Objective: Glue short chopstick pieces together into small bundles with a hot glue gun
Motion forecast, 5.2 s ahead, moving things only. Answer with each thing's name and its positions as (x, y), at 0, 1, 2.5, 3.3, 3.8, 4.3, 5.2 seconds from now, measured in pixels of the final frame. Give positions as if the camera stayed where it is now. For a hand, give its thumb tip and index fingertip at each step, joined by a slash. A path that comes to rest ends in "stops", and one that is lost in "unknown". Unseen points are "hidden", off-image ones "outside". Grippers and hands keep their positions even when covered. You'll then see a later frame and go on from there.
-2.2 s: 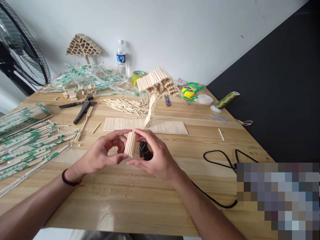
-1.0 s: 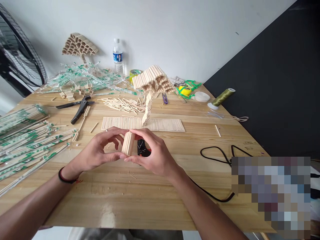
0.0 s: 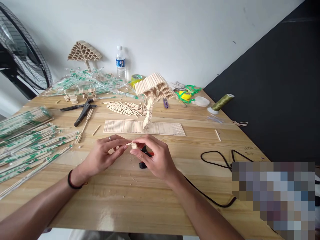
small bundle of short chopstick pieces: (132, 145) (130, 147) (128, 144) (130, 143) (129, 147) (128, 150) (128, 147)
left hand: (126, 148)/(132, 147) (126, 148)/(130, 149) (127, 152)/(126, 138) (125, 148)/(129, 147) (126, 151)/(130, 151) (127, 151)/(127, 155) (126, 148)/(130, 150)

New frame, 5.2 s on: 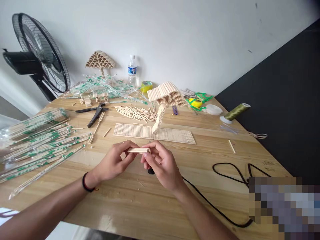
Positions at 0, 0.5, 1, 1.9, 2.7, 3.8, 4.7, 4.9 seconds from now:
left hand: (137, 151)/(140, 154) (135, 151)/(137, 152) (137, 151)/(141, 153) (143, 168)/(147, 138) (139, 162)/(145, 139) (141, 163)/(149, 141) (139, 159)/(146, 139) (140, 159)/(146, 138)
right hand: (143, 151)/(143, 152) (142, 150)/(143, 151) (141, 150)/(144, 153) (146, 145)/(152, 155) (144, 152)/(138, 151) (141, 154)/(140, 155) (138, 154)/(138, 151) (138, 156)/(138, 153)

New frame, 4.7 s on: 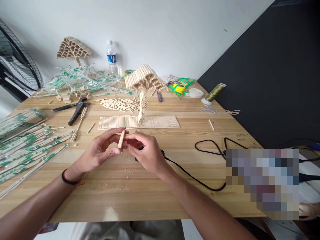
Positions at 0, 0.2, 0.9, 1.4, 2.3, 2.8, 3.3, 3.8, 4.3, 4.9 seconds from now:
left hand: (121, 149)/(127, 128) (122, 149)/(127, 128) (115, 141)/(124, 125) (116, 142)/(124, 122) (121, 146)/(130, 130) (124, 153)/(129, 129) (122, 150)/(127, 128) (116, 141)/(125, 128) stops
right hand: (120, 144)/(121, 141) (119, 146)/(120, 143) (126, 141)/(126, 143) (116, 151)/(120, 156) (121, 140)/(122, 143) (122, 144)/(124, 143) (124, 141)/(127, 142) (130, 133)/(129, 136) (129, 144)/(135, 137) (132, 140)/(135, 137)

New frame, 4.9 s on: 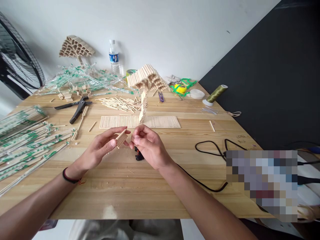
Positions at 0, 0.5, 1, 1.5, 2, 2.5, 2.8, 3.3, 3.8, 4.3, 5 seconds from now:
small bundle of short chopstick pieces: (122, 139) (120, 136) (113, 131) (110, 132) (108, 134) (108, 134) (110, 134) (114, 135) (115, 136) (115, 134) (133, 132)
left hand: (118, 140)/(126, 128) (116, 137)/(125, 128) (111, 127)/(119, 125) (112, 128)/(118, 127) (112, 130)/(116, 129) (112, 129)/(116, 129) (111, 127)/(117, 128) (114, 130)/(122, 130) (114, 133)/(125, 133) (114, 130)/(123, 131) (134, 135)/(136, 130)
right hand: (133, 139)/(137, 136) (134, 135)/(135, 135) (130, 140)/(136, 139) (172, 182)/(172, 182) (169, 191)/(168, 182) (174, 191)/(169, 184) (178, 186)/(172, 188) (171, 182)/(168, 185) (168, 177)/(166, 185) (152, 156)/(150, 148) (139, 137)/(130, 127)

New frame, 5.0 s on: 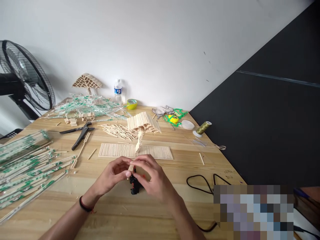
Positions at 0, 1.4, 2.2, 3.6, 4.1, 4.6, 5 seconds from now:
small bundle of short chopstick pieces: (131, 169) (132, 167) (135, 171) (132, 170) (133, 175) (125, 172) (127, 175)
left hand: (132, 173)/(134, 165) (128, 166)/(130, 167) (132, 174)/(133, 173) (129, 168)/(129, 169) (131, 172)/(132, 173) (127, 170)/(126, 168) (128, 170)/(128, 170)
right hand: (136, 173)/(129, 165) (142, 167)/(140, 169) (145, 169)/(145, 172) (140, 172)/(142, 176) (140, 177)/(141, 181) (148, 170)/(151, 181) (135, 179)/(136, 180)

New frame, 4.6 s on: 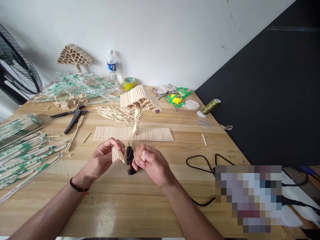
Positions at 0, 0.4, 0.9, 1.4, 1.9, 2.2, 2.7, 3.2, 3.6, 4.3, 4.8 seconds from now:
small bundle of short chopstick pieces: (118, 155) (119, 157) (119, 154) (120, 155) (118, 152) (119, 152) (120, 154) (122, 157) (112, 145) (119, 155) (120, 158)
left hand: (119, 152)/(118, 150) (121, 152)/(121, 152) (119, 150)/(119, 149) (121, 152)/(121, 151) (120, 150)/(120, 149) (121, 152)/(120, 150) (123, 153)/(122, 151) (125, 156)/(125, 154) (116, 147)/(113, 144) (121, 154)/(120, 153) (123, 157)/(122, 156)
right hand: (142, 151)/(146, 163) (128, 161)/(129, 162) (125, 162)/(125, 159) (126, 163)/(129, 165) (128, 157)/(127, 155) (129, 157)/(130, 157) (130, 159)/(131, 161) (130, 162)/(131, 164) (137, 152)/(140, 158) (127, 161)/(128, 162) (126, 166)/(130, 168)

